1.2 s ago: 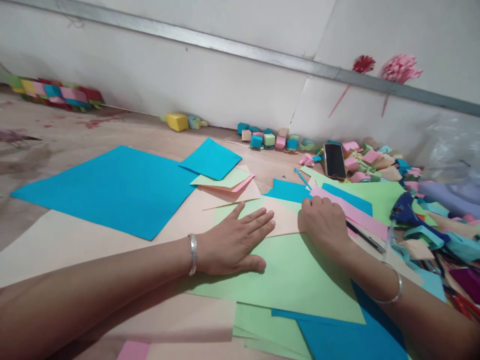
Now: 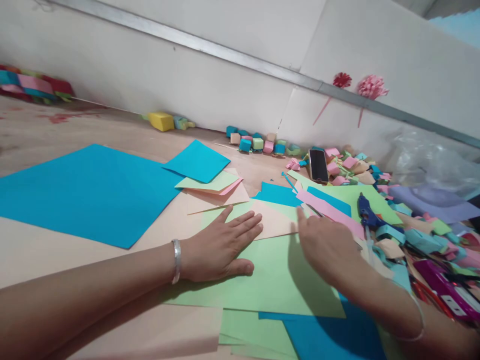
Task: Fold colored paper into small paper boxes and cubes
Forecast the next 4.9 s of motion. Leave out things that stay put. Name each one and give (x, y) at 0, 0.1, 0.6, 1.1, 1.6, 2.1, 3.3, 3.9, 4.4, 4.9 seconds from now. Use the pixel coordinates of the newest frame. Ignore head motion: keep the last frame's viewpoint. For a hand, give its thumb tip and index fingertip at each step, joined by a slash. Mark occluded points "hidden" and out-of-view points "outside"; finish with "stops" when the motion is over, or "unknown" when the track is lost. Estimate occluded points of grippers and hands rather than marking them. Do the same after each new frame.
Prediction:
small peach paper square: (271, 221) (271, 219) (270, 220) (262, 223) (261, 220) (259, 219) (260, 227) stops
left hand: (256, 272)/(267, 230) (257, 272)/(268, 231) (255, 274)/(269, 237) (237, 267)/(224, 274) (248, 259)/(245, 252) (257, 255)/(241, 254) (251, 232)/(260, 231) (255, 260)/(280, 245) (256, 257)/(278, 238) (257, 261)/(281, 243)
right hand: (308, 231)/(296, 223) (293, 240)/(276, 225) (302, 246)/(298, 252) (303, 248)/(299, 254) (287, 245)/(270, 230) (278, 224)/(275, 208) (276, 227)/(269, 223) (277, 244)/(274, 250) (287, 226)/(286, 235) (278, 239)/(275, 249)

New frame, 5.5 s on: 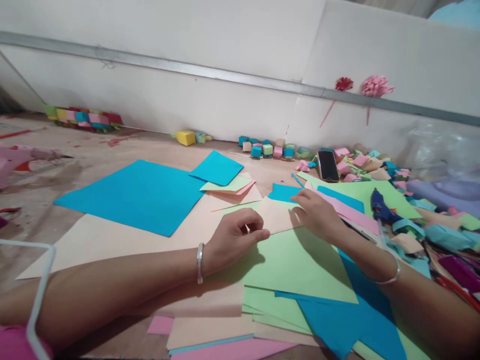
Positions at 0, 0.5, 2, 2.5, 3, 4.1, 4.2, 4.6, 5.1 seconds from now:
small peach paper square: (276, 216) (271, 212) (281, 224) (270, 235) (262, 226) (276, 211) (275, 211) (274, 207) (278, 220)
left hand: (269, 231)/(258, 237) (254, 202)/(254, 196) (247, 195)/(259, 198) (268, 230)/(268, 232) (256, 196)/(263, 207) (254, 202)/(249, 210) (254, 203)/(249, 209) (247, 202)/(255, 203) (258, 227)/(255, 232)
right hand: (298, 208)/(290, 202) (295, 203)/(296, 206) (299, 210)/(300, 208) (305, 211)/(286, 190) (297, 205)/(290, 207) (296, 197)/(295, 206) (297, 197)/(293, 205) (303, 209)/(303, 218) (308, 227)/(307, 232)

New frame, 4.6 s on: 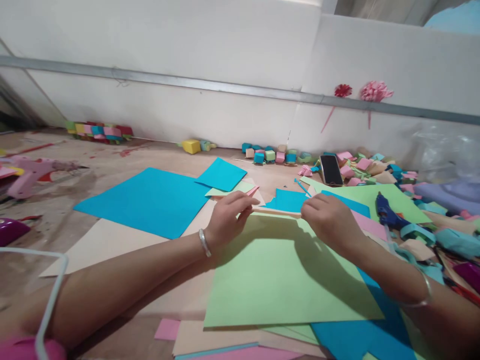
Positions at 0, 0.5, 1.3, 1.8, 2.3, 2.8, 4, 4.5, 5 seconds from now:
small peach paper square: (277, 212) (282, 225) (282, 223) (279, 226) (279, 226) (280, 230) (275, 233) (276, 232) (280, 231)
left hand: (250, 207)/(258, 208) (262, 233)/(259, 237) (263, 232)/(261, 234) (262, 241)/(261, 242) (264, 237)/(260, 240) (265, 244)/(260, 250) (269, 242)/(270, 226) (269, 242)/(270, 225) (270, 242)/(269, 229)
right hand: (306, 214)/(306, 223) (313, 231)/(312, 237) (311, 231)/(311, 238) (303, 237)/(300, 241) (303, 237)/(305, 242) (305, 243)/(307, 248) (290, 240)/(281, 232) (296, 232)/(282, 219) (304, 223)/(300, 220)

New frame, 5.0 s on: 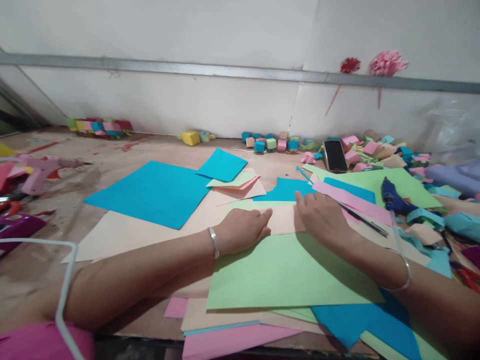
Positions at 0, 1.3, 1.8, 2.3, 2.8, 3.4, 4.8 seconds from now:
small peach paper square: (281, 219) (270, 216) (274, 216) (275, 217) (279, 219) (277, 210) (297, 276)
left hand: (270, 230)/(269, 217) (272, 240)/(260, 206) (267, 235)/(257, 209) (263, 231)/(272, 226) (269, 231)/(274, 228) (261, 200)/(257, 212) (280, 229)/(276, 238)
right hand: (305, 210)/(301, 208) (289, 218)/(276, 208) (305, 219)/(298, 209) (293, 234)/(278, 222) (297, 215)/(297, 216) (290, 215)/(298, 218) (276, 233)/(271, 212)

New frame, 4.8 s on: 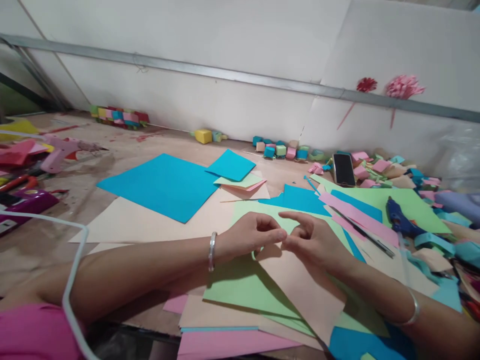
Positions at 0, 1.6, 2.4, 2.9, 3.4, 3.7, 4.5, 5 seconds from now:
small peach paper square: (301, 285) (280, 216) (275, 230) (279, 224) (279, 210) (282, 207) (285, 201) (283, 210)
left hand: (289, 235)/(283, 243) (260, 183)/(271, 193) (282, 228)/(288, 216) (273, 223)/(280, 210) (283, 224)/(288, 209) (276, 218)/(279, 204) (272, 206)/(264, 201) (265, 207)/(265, 194)
right hand: (283, 238)/(278, 217) (295, 216)/(294, 216) (293, 235)/(274, 235) (304, 228)/(295, 233) (303, 209)/(308, 217) (305, 206)/(315, 216) (305, 205)/(311, 213) (305, 204)/(308, 193)

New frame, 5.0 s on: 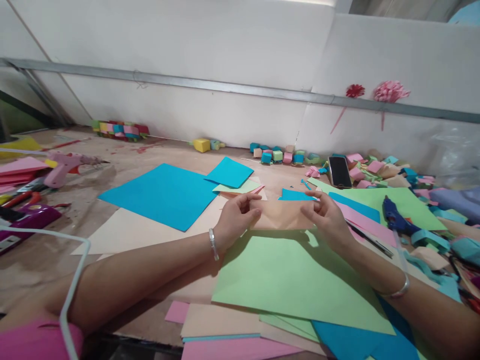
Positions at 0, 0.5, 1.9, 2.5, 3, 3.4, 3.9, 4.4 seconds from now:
small peach paper square: (281, 215) (282, 220) (280, 229) stops
left hand: (263, 212)/(263, 199) (263, 206)/(264, 206) (258, 221)/(261, 225) (263, 226)/(271, 235) (274, 240)/(289, 224) (274, 250)/(288, 227) (274, 249)/(291, 223) (271, 246)/(291, 223)
right hand: (302, 208)/(305, 197) (305, 207)/(304, 208) (299, 218)/(297, 222) (297, 218)/(296, 224) (297, 218)/(295, 223) (294, 218)/(290, 218) (330, 254)/(325, 265) (310, 263)/(308, 270)

